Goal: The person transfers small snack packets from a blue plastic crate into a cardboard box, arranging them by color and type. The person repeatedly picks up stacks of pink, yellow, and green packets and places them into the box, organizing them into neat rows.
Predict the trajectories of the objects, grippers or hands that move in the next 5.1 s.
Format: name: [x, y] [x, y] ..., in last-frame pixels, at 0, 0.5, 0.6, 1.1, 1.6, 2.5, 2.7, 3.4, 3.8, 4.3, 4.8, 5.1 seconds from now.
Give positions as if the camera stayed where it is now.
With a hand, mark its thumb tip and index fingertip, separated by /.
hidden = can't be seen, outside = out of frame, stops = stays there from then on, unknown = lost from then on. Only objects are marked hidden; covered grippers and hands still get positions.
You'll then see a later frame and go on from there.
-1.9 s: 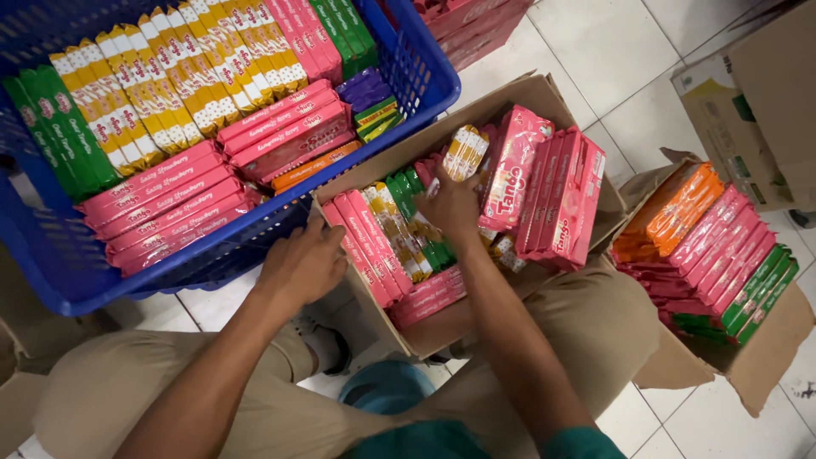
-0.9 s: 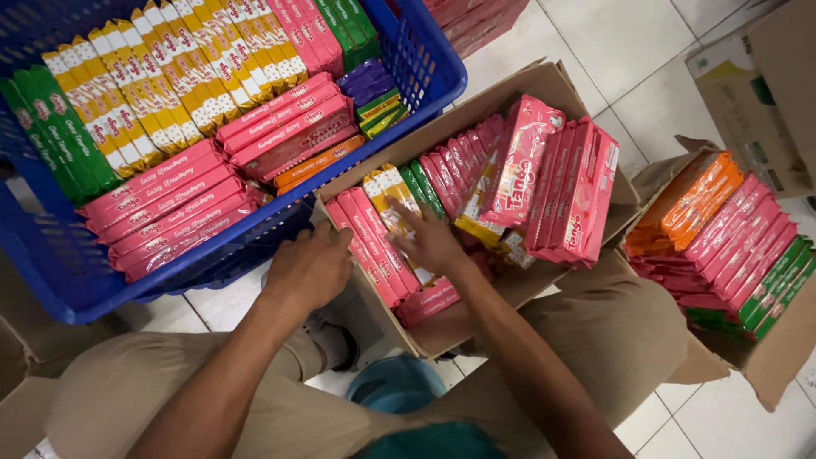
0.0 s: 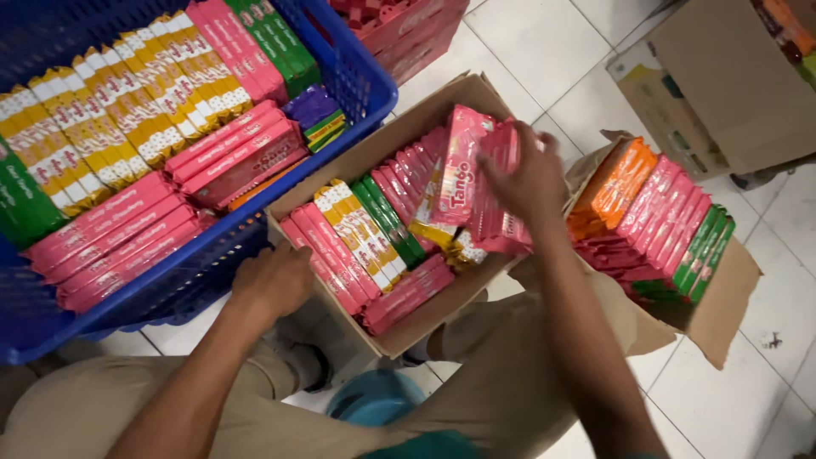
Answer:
stack of pink wafer packets: [507, 187] [509, 180] [491, 174] [383, 221] [383, 214] [391, 214] stops
stack of pink Tango wafer packets: [460, 166] [460, 166] [460, 166] [460, 166] [460, 166] [490, 162] [504, 169] [497, 153] stops
bunch of yellow and white wafer packets: [431, 210] [431, 210] [431, 210] [431, 210] [431, 210] [431, 210] [431, 210] [439, 168] [440, 179] stops
right hand: [474, 160]/[509, 126] [486, 192]/[526, 143] [482, 197]/[510, 138] [383, 234]/[388, 185] [377, 250]/[391, 186] [481, 207]/[506, 158] [489, 206]/[500, 162] [413, 205]/[436, 162] [380, 219]/[397, 191] [369, 223]/[391, 185] [365, 210]/[379, 179] [415, 166]/[425, 146]

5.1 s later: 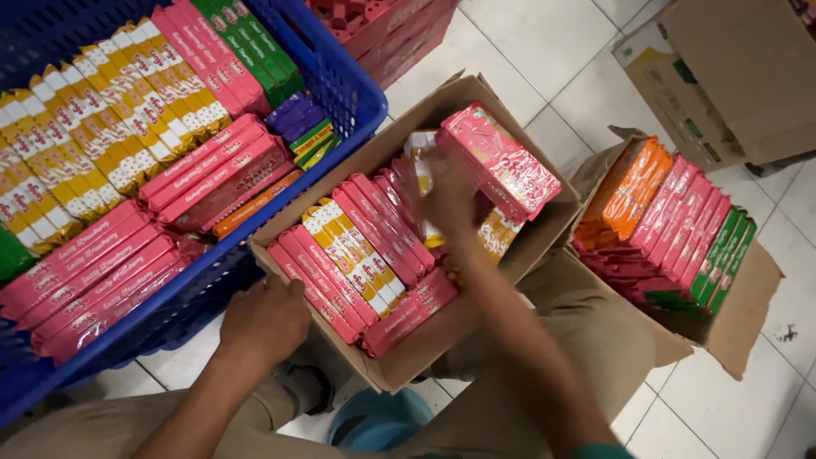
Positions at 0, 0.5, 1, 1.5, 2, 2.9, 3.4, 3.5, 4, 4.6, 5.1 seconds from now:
stack of pink Tango wafer packets: [498, 162] [490, 159] [476, 196] [441, 329] [437, 325] [420, 327] stops
bunch of yellow and white wafer packets: [497, 233] [497, 233] [497, 233] [497, 233] [497, 233] [497, 233] [497, 233] [513, 254] [511, 246] [515, 229] [515, 229]
left hand: [302, 304]/[292, 294] [294, 303]/[287, 292] [303, 309]/[290, 294] [311, 305]/[292, 289] [311, 304]/[293, 291] [312, 301]/[295, 286] [312, 297]/[294, 285] [313, 303]/[295, 290] [315, 310]/[292, 300] stops
right hand: [408, 177]/[418, 156] [472, 187]/[485, 137] [475, 221]/[473, 147] [462, 333]/[403, 308] [434, 340]/[398, 310] [448, 297]/[440, 274] [476, 244]/[465, 238] [455, 236]/[472, 220] [468, 228]/[500, 206] [447, 312]/[435, 283] [451, 297]/[444, 271]

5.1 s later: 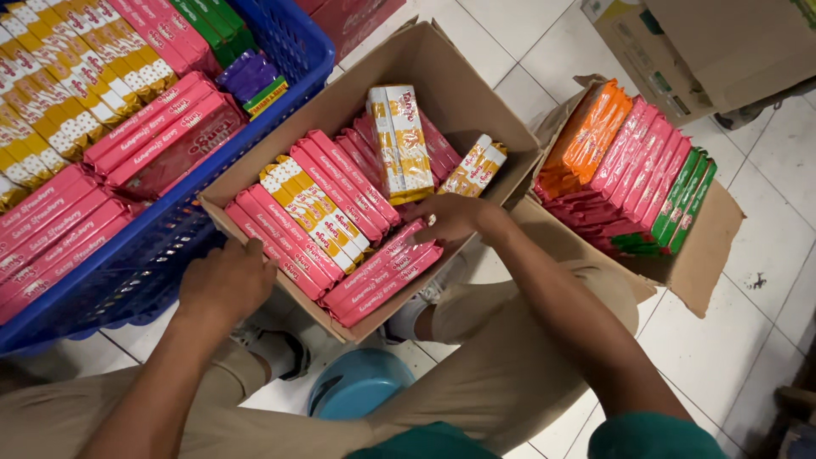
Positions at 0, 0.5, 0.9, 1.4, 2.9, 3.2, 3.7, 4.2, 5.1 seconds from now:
bunch of yellow and white wafer packets: [400, 143] [400, 143] [400, 143] [400, 143] [400, 143] [397, 143] [382, 147] [387, 144] [369, 159]
right hand: [409, 243]/[405, 221] [454, 231]/[426, 199] [442, 241]/[412, 217] [447, 232]/[412, 225] [436, 228]/[424, 218] [390, 142]/[406, 107] [368, 164]/[402, 117] [392, 139]/[391, 117] [360, 171]/[367, 125]

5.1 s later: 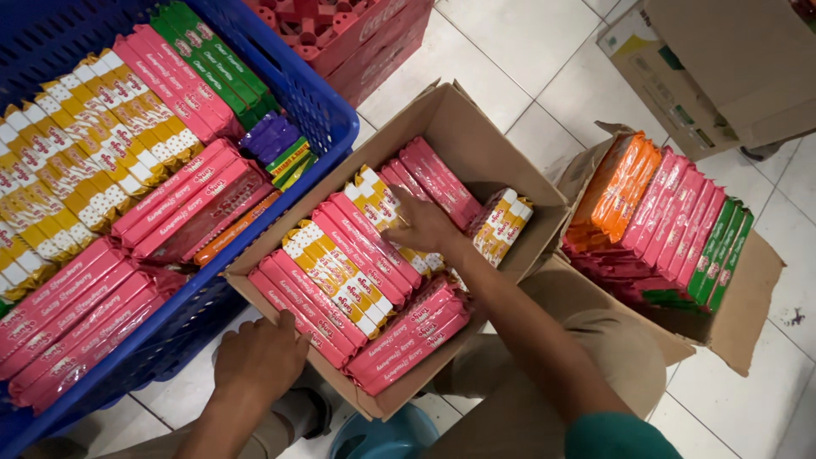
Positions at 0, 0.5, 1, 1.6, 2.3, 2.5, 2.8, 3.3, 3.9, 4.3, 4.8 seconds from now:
bunch of yellow and white wafer packets: [495, 235] [484, 252] [473, 216] [471, 212] [469, 217] [471, 217] [487, 240] stops
right hand: [384, 234]/[390, 185] [473, 211]/[494, 215] [457, 204]/[458, 169] [429, 305]/[433, 272] [441, 241]/[449, 225] [446, 226]/[451, 190] [463, 232]/[476, 212] [461, 244]/[469, 235] [395, 232]/[403, 200] [433, 227]/[453, 237] [401, 233]/[416, 212]

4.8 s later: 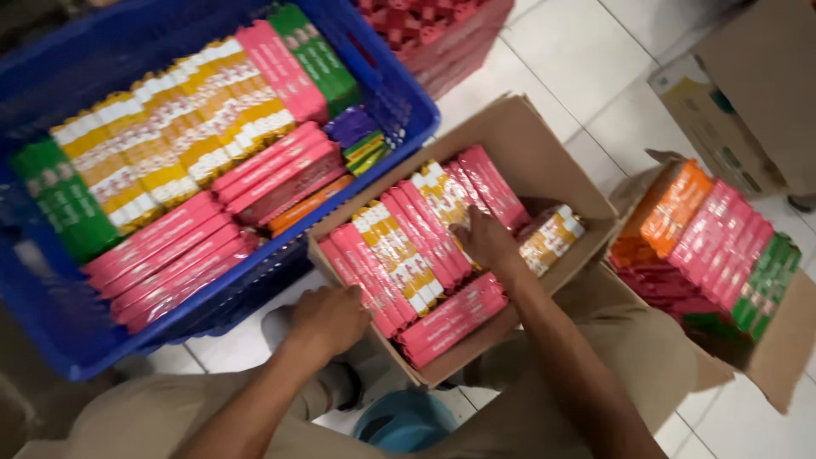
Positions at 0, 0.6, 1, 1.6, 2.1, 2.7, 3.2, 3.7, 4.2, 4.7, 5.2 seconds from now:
stack of pink berry wafer packets: [278, 172] [279, 169] [281, 174] [277, 149] [367, 138] [518, 134] [483, 184] [481, 186] [479, 198] stops
left hand: [368, 312]/[353, 299] [282, 190]/[263, 168] [300, 195]/[277, 146] [300, 169]/[274, 122] [367, 193]/[314, 115] [379, 247]/[385, 213] [361, 275]/[354, 253] [359, 281]/[354, 256] [362, 278]/[363, 256] [178, 235]/[169, 214] [218, 213]/[218, 210]
right hand: [455, 228]/[470, 212] [382, 276]/[371, 255] [390, 253]/[386, 234] [393, 240]/[391, 217] [420, 215]/[437, 118] [495, 166]/[541, 117] [475, 199]/[501, 176] [458, 201]/[470, 168] [434, 218]/[445, 177] [397, 249]/[389, 222] [387, 263]/[382, 243]

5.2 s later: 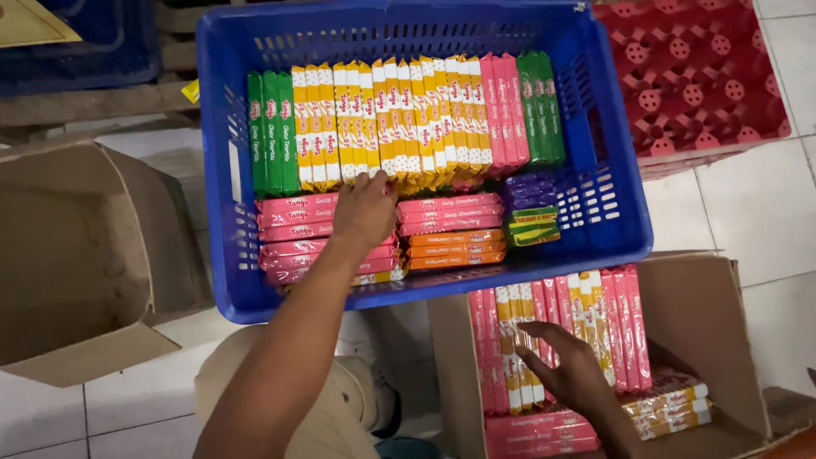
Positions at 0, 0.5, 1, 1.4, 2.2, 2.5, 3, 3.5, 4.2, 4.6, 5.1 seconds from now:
stack of pink strawberry wafer packets: [326, 214] [335, 206] [353, 192] [373, 185] [684, 362] [791, 350] [685, 314] [669, 328] [662, 327] stops
stack of pink strawberry wafer packets: [321, 260] [321, 260] [321, 260] [321, 260] [321, 260] [321, 260] [321, 260] [321, 260] [321, 260] [327, 254] [336, 241]
left hand: [389, 214]/[387, 208] [372, 181]/[386, 186] [380, 196]/[360, 178] [401, 217]/[381, 125] [674, 431]/[695, 300] [587, 377]/[631, 302] [510, 342]/[524, 310] [494, 342]/[511, 314] [400, 223]/[401, 202] [365, 283]/[368, 213] [362, 261]/[376, 213]
right hand: [521, 353]/[521, 327] [519, 351]/[517, 325] [516, 348]/[515, 324] [524, 344]/[522, 319] [659, 435]/[729, 352] [736, 378]/outside [659, 329]/[728, 308] [657, 315]/[667, 292] [592, 318]/[609, 282] [512, 377]/[508, 335] [497, 362]/[491, 329]

